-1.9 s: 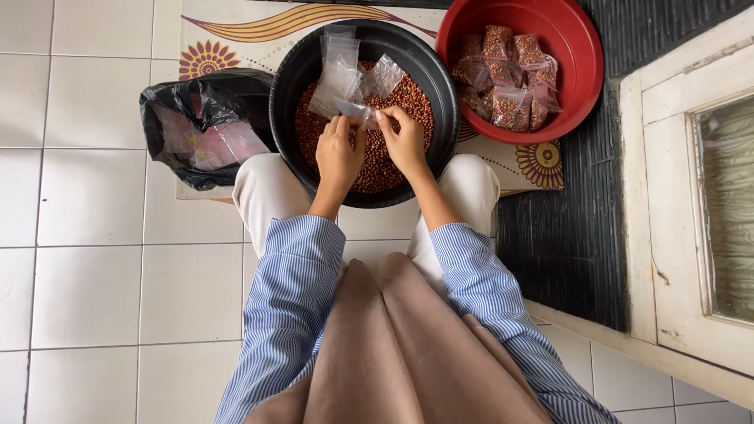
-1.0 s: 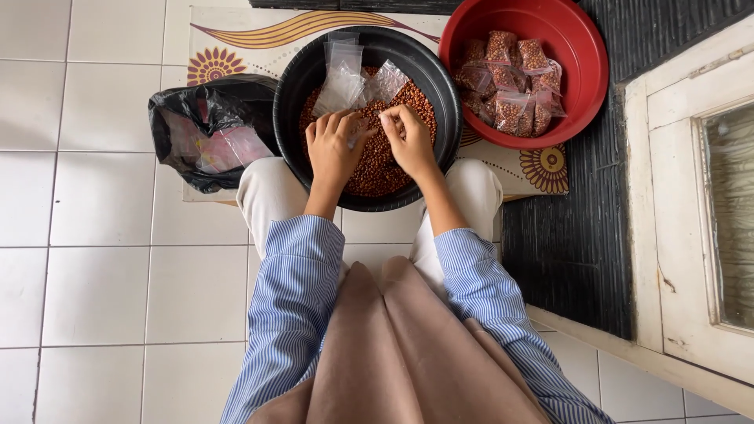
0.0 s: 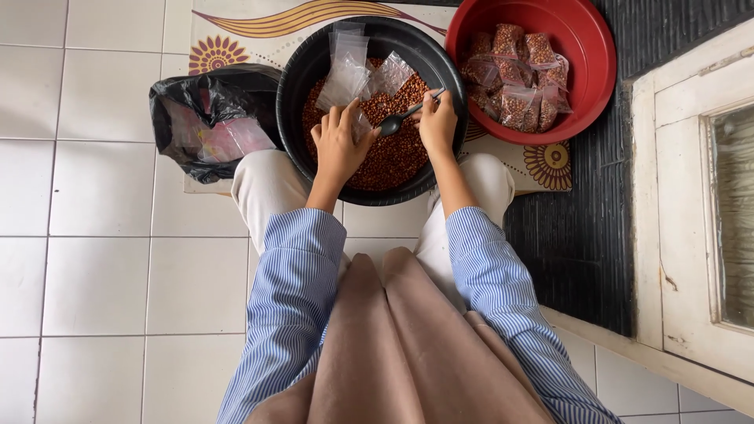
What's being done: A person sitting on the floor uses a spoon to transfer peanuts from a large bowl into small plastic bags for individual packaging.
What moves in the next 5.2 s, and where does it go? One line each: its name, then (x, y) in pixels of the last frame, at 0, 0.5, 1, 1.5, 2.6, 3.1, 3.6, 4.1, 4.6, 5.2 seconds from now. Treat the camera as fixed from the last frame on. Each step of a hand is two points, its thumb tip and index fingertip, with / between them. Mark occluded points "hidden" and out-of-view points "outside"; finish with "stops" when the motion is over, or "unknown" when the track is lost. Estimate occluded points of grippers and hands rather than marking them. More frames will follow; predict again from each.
small clear plastic bag: (359, 125) (359, 128) (372, 138) (374, 134) (374, 130) (362, 133) (366, 135) (372, 148) (356, 152) (355, 152)
dark gray spoon: (409, 113) (403, 124) (397, 124) (425, 123) hidden (415, 127) (401, 126) (402, 134) (407, 112) (402, 138)
left hand: (379, 130)/(357, 101) (377, 136)/(352, 102) (390, 148)/(375, 109) (386, 145)/(377, 119) (387, 152)/(373, 106) (381, 137)/(370, 128) (387, 151)/(375, 119) (383, 170)/(386, 134) (363, 174)/(373, 139) (356, 175)/(369, 144)
right hand: (427, 95)/(426, 94) (417, 105)/(415, 103) (412, 111)/(407, 108) (456, 108)/(443, 106) (378, 132)/(379, 133) (444, 110)/(420, 99) (396, 119)/(397, 121) (391, 133)/(390, 136) (412, 102)/(403, 106) (396, 131)/(391, 146)

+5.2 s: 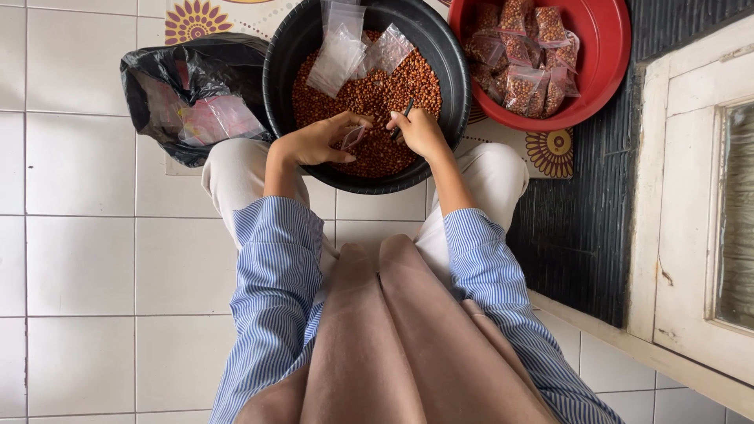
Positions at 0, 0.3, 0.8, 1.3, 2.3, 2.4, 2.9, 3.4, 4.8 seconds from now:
small clear plastic bag: (351, 137) (351, 124) (360, 105) stops
dark gray spoon: (402, 120) (402, 117) (399, 111) (403, 108) (420, 94) (403, 110) (423, 88) (418, 86) (417, 93)
left hand: (352, 161)/(366, 127) (357, 149)/(361, 116) (359, 112)/(368, 94) (376, 124)/(359, 94) stops
right hand: (396, 113)/(390, 129) (400, 103)/(388, 110) (401, 97)/(388, 112) (406, 91)/(395, 112) (436, 96)/(419, 94) (406, 94)/(397, 108) (445, 78)/(423, 86) (437, 89)/(418, 85) (440, 80)/(421, 91)

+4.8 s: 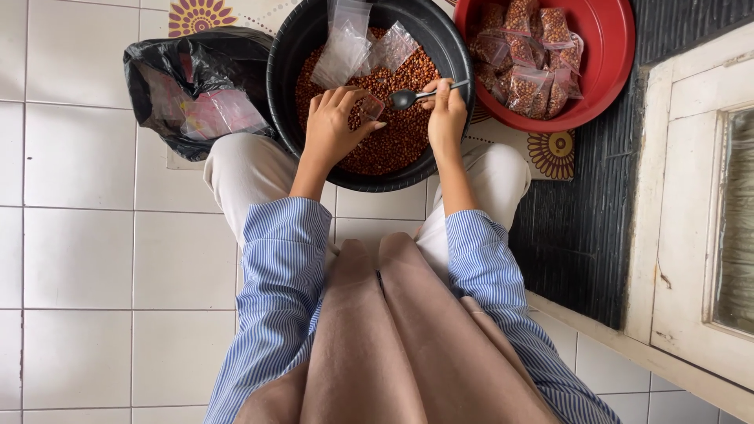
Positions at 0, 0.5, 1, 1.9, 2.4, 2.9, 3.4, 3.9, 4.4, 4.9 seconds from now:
small clear plastic bag: (369, 108) (369, 108) (369, 108) (352, 93) (358, 103) stops
dark gray spoon: (423, 94) (423, 92) (426, 91) (413, 100) (402, 96) (400, 109) (410, 92) (400, 111) (414, 87) (393, 114)
left hand: (379, 125)/(366, 93) (382, 126)/(366, 94) (380, 125)/(366, 94) (367, 101)/(348, 83) (376, 114)/(356, 86) stops
right hand: (447, 82)/(427, 92) (448, 95)/(427, 94) (450, 81)/(428, 89) (424, 87)/(411, 100) (422, 98)/(405, 98) (400, 103)/(392, 112) (439, 93)/(417, 96) (399, 105)/(390, 116) (436, 90)/(415, 91) (393, 111)/(386, 123)

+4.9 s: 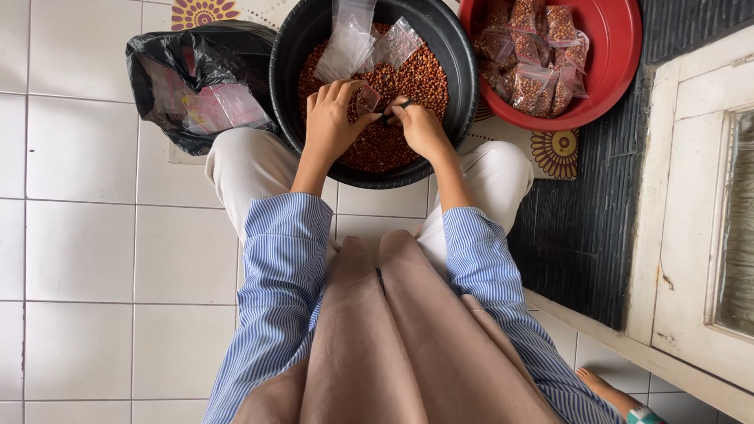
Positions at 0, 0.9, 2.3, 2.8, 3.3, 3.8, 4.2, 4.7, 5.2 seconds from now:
dark gray spoon: (396, 110) (405, 104) (424, 84) (420, 82) (425, 88) (417, 84) (408, 102) (412, 86) (411, 100)
right hand: (396, 106)/(388, 118) (411, 94)/(402, 105) (449, 76)/(427, 83) (435, 93)/(416, 84) (446, 77)/(426, 87) (439, 92)/(419, 87) (416, 91)/(402, 99) (437, 90)/(414, 89) (425, 87)/(408, 99)

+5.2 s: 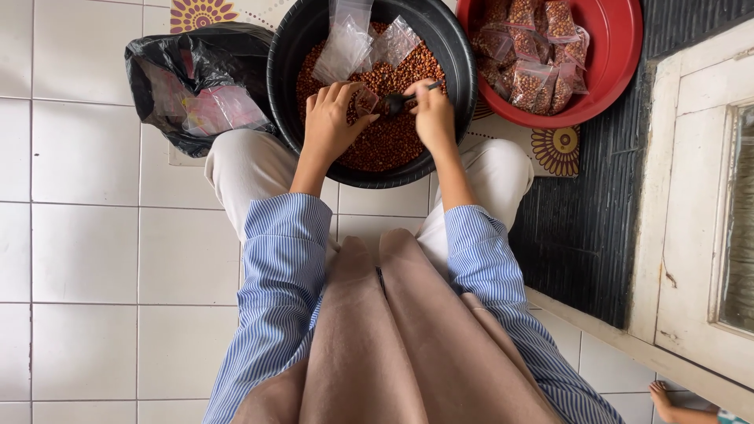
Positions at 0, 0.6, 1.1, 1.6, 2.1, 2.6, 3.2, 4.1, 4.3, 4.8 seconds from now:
dark gray spoon: (410, 98) (407, 91) (416, 93) (404, 89) (413, 94) (406, 90) (422, 84) (417, 91) (424, 80) (413, 95)
right hand: (424, 85)/(407, 97) (425, 93)/(405, 93) (430, 80)/(414, 92) (424, 94)/(404, 92) (426, 83)/(410, 92) (430, 94)/(405, 93) (442, 75)/(421, 85) (431, 78)/(412, 90) (449, 72)/(427, 79) (423, 84)/(408, 94)

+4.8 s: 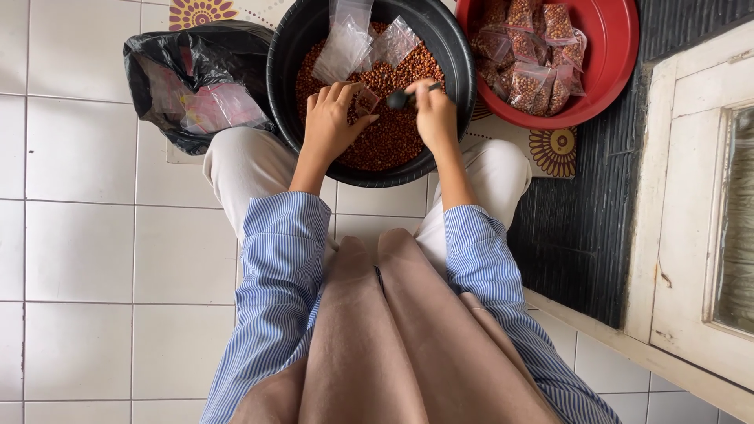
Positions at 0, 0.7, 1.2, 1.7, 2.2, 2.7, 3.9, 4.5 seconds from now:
right hand: (424, 84)/(408, 95) (432, 87)/(411, 90) (412, 88)/(398, 97) (425, 95)/(405, 96) (410, 87)/(394, 101) (426, 89)/(405, 90) (435, 86)/(414, 83) (443, 75)/(423, 82)

